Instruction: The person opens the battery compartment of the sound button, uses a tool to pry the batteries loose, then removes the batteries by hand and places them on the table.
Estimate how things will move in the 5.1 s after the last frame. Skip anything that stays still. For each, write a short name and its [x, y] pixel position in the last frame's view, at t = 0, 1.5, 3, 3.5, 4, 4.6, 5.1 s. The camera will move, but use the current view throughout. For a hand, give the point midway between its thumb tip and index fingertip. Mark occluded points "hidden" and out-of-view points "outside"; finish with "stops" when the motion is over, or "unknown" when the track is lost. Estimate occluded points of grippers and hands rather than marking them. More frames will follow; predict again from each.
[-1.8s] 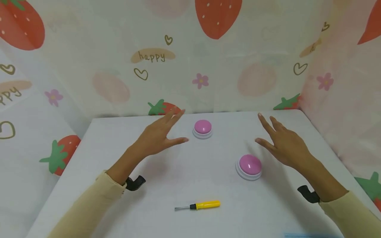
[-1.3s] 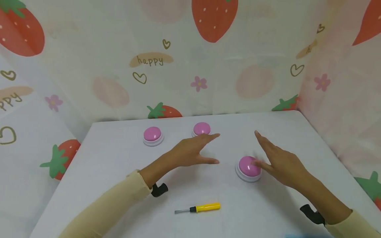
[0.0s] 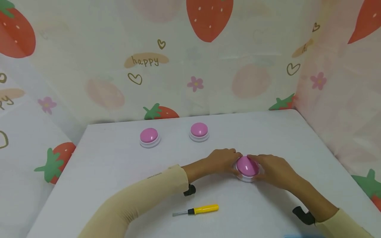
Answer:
pink and white sound button: [247, 169] [198, 158] [190, 167] [190, 168] [188, 170] stops
left hand: [236, 164] [192, 153] [184, 160] [183, 168] stops
right hand: [244, 165] [199, 158] [190, 153] [189, 157] stops

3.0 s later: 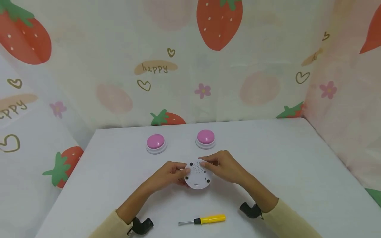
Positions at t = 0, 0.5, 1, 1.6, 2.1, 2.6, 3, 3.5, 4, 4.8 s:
pink and white sound button: [198, 174] [197, 175] [195, 177] [195, 174] [193, 174] stops
left hand: [192, 167] [190, 175] [189, 173] stops
right hand: [197, 159] [197, 163] [195, 167] [196, 165] [196, 165] [192, 174] [192, 174] [191, 174] [193, 179] [197, 181]

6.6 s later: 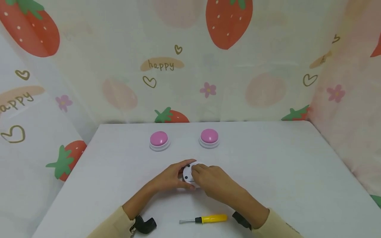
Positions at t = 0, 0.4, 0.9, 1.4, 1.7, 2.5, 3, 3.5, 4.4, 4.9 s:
white battery cover: [192, 178] [193, 178] [193, 178] [193, 179] [193, 178] [256, 156] [276, 152] [283, 153] [278, 155] [281, 155]
right hand: [194, 173] [196, 172] [198, 174] [198, 178] [202, 176] [252, 156] [271, 152] [279, 152] [275, 153] [246, 163]

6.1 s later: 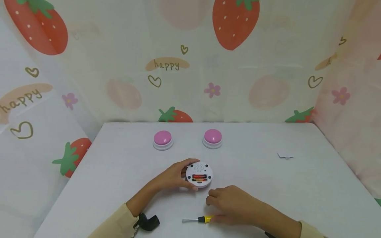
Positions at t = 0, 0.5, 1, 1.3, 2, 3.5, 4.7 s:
yellow-handled screwdriver: [207, 219] [208, 218] [210, 212] [216, 194] [224, 163] stops
right hand: [207, 207] [206, 212] [206, 208] [211, 193] [220, 165] [215, 164] [215, 162]

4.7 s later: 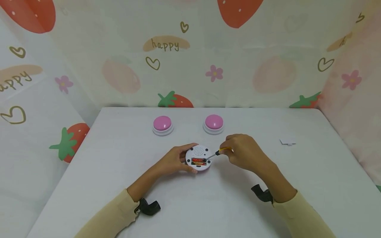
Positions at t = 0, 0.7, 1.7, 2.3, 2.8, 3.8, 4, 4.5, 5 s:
yellow-handled screwdriver: [222, 151] [222, 151] [223, 150] [222, 149] [218, 158] [206, 198] [205, 199] [208, 203] [208, 204]
right hand: [216, 150] [217, 150] [217, 149] [218, 148] [214, 156] [205, 194] [205, 196] [207, 199] [206, 200]

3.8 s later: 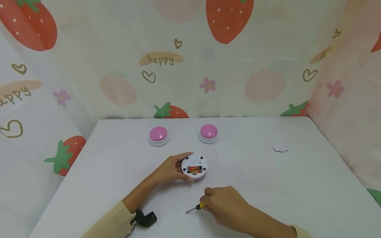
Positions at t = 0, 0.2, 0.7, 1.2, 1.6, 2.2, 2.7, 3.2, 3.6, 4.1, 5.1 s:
yellow-handled screwdriver: [202, 206] [201, 207] [204, 212] [205, 212] [210, 193] [220, 167] [218, 165] [214, 165] [211, 164] [216, 164] [218, 164]
right hand: [201, 202] [201, 203] [203, 207] [203, 208] [208, 191] [215, 168] [214, 167] [212, 165] [211, 165] [211, 163] [214, 163]

